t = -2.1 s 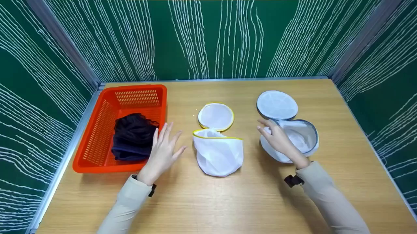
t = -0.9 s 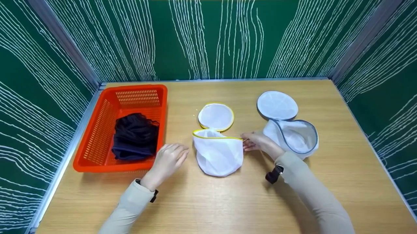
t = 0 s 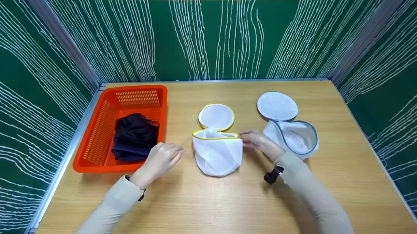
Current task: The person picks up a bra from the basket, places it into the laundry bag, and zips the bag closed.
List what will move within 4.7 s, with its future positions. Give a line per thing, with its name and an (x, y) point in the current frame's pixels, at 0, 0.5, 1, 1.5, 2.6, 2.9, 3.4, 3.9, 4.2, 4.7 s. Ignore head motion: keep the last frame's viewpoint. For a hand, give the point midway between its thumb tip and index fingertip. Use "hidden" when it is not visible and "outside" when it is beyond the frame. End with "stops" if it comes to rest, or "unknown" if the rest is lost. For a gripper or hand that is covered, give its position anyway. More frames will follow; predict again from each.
left hand: (191, 150) (184, 145) (172, 136) (151, 121) (136, 114) (135, 117) (135, 123) (135, 125) (133, 123) (130, 116)

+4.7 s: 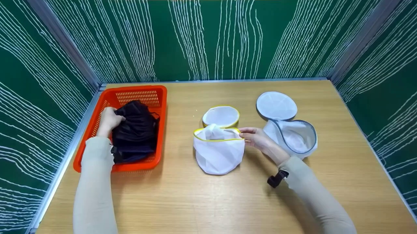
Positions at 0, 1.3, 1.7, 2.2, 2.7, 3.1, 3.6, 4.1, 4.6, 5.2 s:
black bra: (136, 124) (130, 103) (144, 99) (164, 99) (184, 103) (196, 106) (203, 116) (207, 122) (208, 130) (211, 139)
left hand: (130, 116) (123, 100) (136, 97) (157, 98) (176, 98) (187, 101) (197, 107) (203, 112) (208, 118) (217, 127)

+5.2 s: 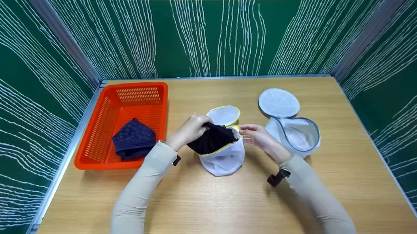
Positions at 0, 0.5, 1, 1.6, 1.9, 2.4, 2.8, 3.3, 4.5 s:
black bra: (212, 138) (213, 142) (215, 145) (213, 143) (213, 142) (215, 142) (216, 139) (216, 139) (218, 146)
left hand: (219, 125) (220, 129) (223, 132) (220, 126) (209, 126) (208, 135) (211, 132) (211, 133) (227, 143)

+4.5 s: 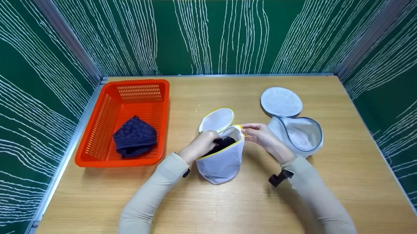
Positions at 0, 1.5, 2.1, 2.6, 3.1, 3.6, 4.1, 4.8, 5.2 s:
left hand: (228, 142) (217, 131) (206, 140) (208, 141) (208, 134) (209, 132) (208, 132) (206, 127) (207, 127)
right hand: (250, 127) (250, 128) (250, 128) (252, 128) (256, 129) (258, 132) (256, 129) (246, 118) (241, 116)

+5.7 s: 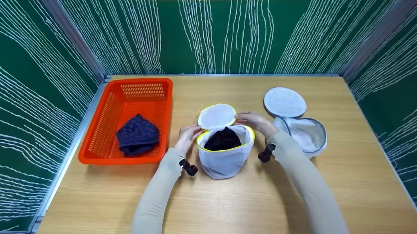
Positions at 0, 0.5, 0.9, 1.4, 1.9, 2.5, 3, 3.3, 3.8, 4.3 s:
left hand: (209, 124) (210, 118) (209, 114) (210, 115) (210, 121) (213, 128) (213, 133) (212, 133) (211, 127) (213, 131)
right hand: (243, 116) (246, 110) (250, 109) (254, 111) (256, 116) (256, 121) (257, 123) (257, 121) (253, 115) (247, 114)

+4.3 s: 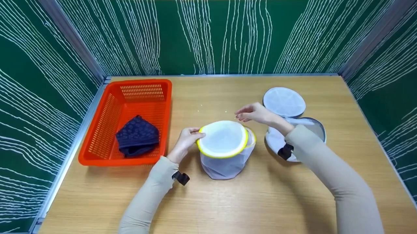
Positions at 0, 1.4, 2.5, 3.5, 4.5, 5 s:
white mesh laundry bag with yellow zipper: (225, 152) (229, 156) (230, 164) (233, 164) (237, 161) (238, 161)
left hand: (212, 131) (222, 141) (235, 135) (228, 140) (219, 149) (220, 153)
right hand: (246, 114) (240, 134) (242, 142) (245, 141) (254, 135) (257, 134)

